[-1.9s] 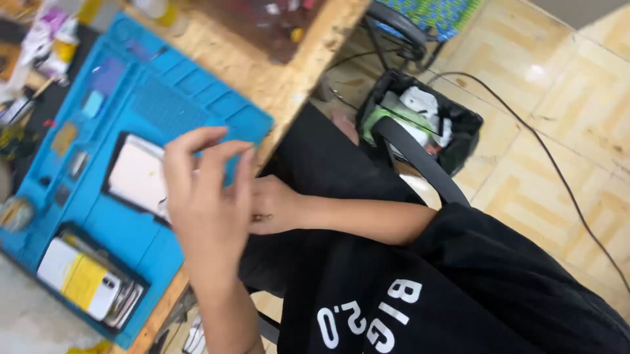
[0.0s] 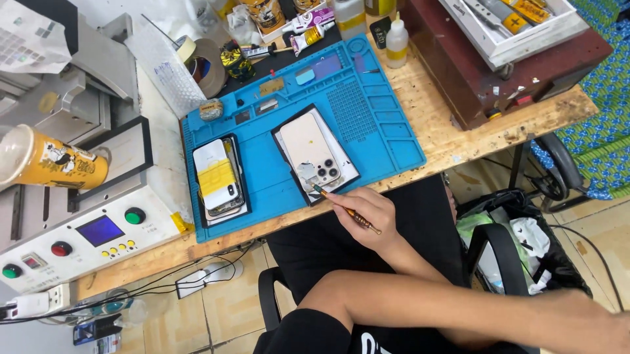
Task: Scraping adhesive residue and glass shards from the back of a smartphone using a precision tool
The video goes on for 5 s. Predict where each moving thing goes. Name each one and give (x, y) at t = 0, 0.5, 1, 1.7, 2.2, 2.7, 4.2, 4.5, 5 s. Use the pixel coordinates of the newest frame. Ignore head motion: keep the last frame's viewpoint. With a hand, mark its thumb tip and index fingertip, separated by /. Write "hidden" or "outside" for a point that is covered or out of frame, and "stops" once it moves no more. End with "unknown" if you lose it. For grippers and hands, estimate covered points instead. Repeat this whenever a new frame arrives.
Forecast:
orange-handled precision knife: (349, 211) (346, 207) (339, 200) (324, 186) (322, 188) (317, 187) (306, 188) (303, 184) (295, 179)
right hand: (335, 204)/(332, 195) (332, 200)/(326, 193) (329, 199)/(326, 190) (320, 186)/(317, 177) (318, 187)/(315, 178) (310, 188)/(307, 177) (297, 185)/(295, 175) (294, 180)/(289, 171) (286, 177)/(279, 168)

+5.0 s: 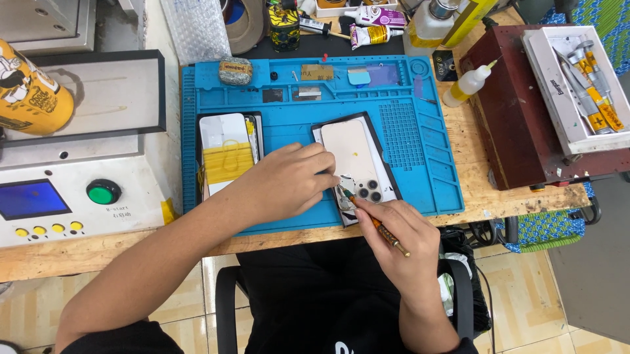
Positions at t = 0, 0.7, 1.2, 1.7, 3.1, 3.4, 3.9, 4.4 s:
orange-handled precision knife: (374, 220) (371, 224) (373, 224) (374, 227) (381, 230) (367, 206) (386, 257) (380, 254)
left hand: (324, 188)/(337, 180) (326, 185)/(339, 177) (332, 180)/(345, 173) (327, 177)/(342, 176) (350, 171)/(347, 168) (473, 240)/(471, 240) outside (525, 312)/(519, 308)
right hand: (357, 212)/(357, 202) (360, 219)/(363, 208) (364, 220)/(364, 209) (365, 221)/(363, 212) (372, 223)/(366, 215) (377, 228)/(376, 230) (380, 245)/(379, 243) (377, 238)/(377, 237)

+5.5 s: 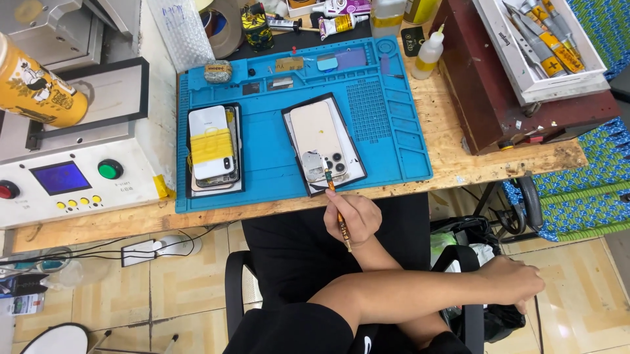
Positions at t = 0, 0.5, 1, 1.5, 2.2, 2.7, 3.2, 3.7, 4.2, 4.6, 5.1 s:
orange-handled precision knife: (338, 206) (339, 198) (327, 186) (321, 180) (324, 177) (323, 180) (327, 177) (328, 173) (327, 174) (341, 186) (346, 185)
left hand: (517, 305)/(516, 295) (528, 311)/(543, 314) outside outside outside outside outside (522, 353)/outside (521, 352)/outside (510, 350)/outside (506, 353)/outside
right hand: (335, 199)/(331, 192) (332, 193)/(332, 183) (320, 182)/(320, 173) (316, 178)/(316, 168) (319, 176)/(319, 167) (318, 177)/(319, 167) (321, 176)/(323, 166) (319, 171)/(320, 162) (321, 171)/(322, 163) (338, 185)/(336, 177) (344, 184)/(340, 177)

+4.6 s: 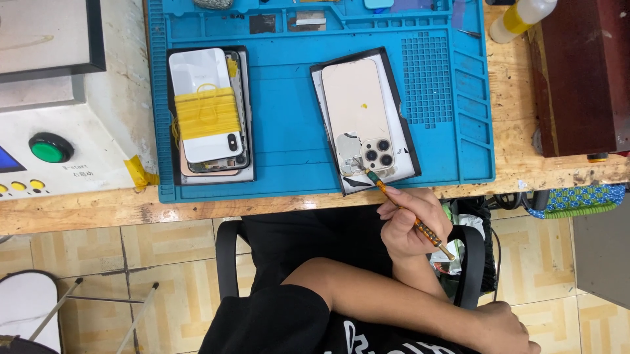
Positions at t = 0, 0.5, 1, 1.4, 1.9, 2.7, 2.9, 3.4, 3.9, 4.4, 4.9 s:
orange-handled precision knife: (405, 209) (414, 210) (406, 204) (400, 205) (405, 204) (399, 205) (399, 203) (399, 203) (400, 200) (398, 196) (402, 210)
left hand: (511, 344)/(516, 348) (506, 345)/(500, 346) (505, 342)/(507, 345) (498, 344)/(495, 347) (494, 342)/(493, 347) (494, 340)/(494, 345) (492, 340)/(494, 344) (501, 338)/(512, 344) (498, 339)/(497, 343) (499, 341)/(510, 344) (500, 344)/(494, 351)
right hand: (406, 212)/(393, 191) (415, 213)/(400, 193) (405, 204)/(390, 187) (403, 208)/(390, 187) (405, 200)/(392, 185) (401, 201)/(389, 187) (398, 199)/(389, 184) (394, 197)/(388, 182) (395, 200)/(388, 180) (397, 198)/(391, 181) (399, 211)/(389, 192)

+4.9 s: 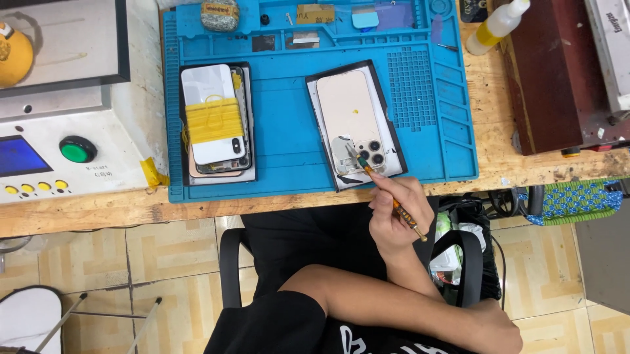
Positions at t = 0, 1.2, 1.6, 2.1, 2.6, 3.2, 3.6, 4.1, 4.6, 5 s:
orange-handled precision knife: (388, 194) (472, 198) (438, 189) (459, 187) (445, 194) (438, 195) (401, 200) (392, 191) stops
gold smartphone with cracked back: (350, 124) (350, 124) (350, 124) (350, 124) (385, 117) (382, 116) (382, 143) stops
shallow black box tray with white lining: (355, 125) (355, 125) (355, 125) (355, 125) (387, 120) (385, 121) (380, 146) stops
left hand: (498, 341)/(494, 349) (338, 102)/(357, 91) (353, 134)/(355, 105) (380, 202)/(369, 102) (362, 182)/(370, 116) (336, 173)/(327, 168) (338, 166)/(349, 138) (338, 155)/(346, 138) (338, 155)/(349, 132) (338, 155)/(350, 132)
right hand: (385, 193)/(376, 179) (482, 204)/(455, 191) (442, 198)/(428, 180) (473, 193)/(457, 185) (450, 202)/(448, 181) (430, 196)/(437, 179) (386, 197)/(388, 181) (378, 190)/(377, 179) stops

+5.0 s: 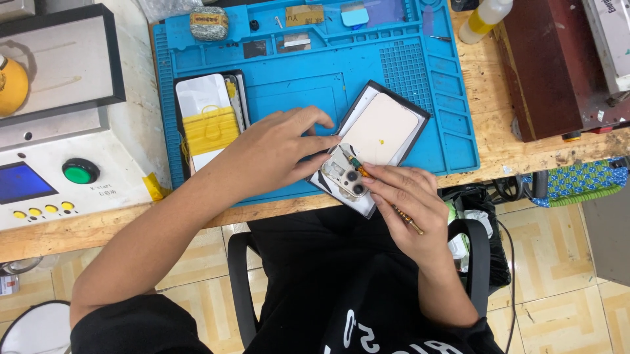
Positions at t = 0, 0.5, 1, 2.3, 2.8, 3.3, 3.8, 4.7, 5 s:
left hand: (328, 161)/(337, 137) (325, 161)/(333, 151) (324, 163)/(334, 150) (324, 162)/(332, 151) (325, 157)/(336, 150) (325, 153)/(339, 146) (326, 157)/(339, 153) (322, 155)/(338, 147) (324, 156)/(340, 146)

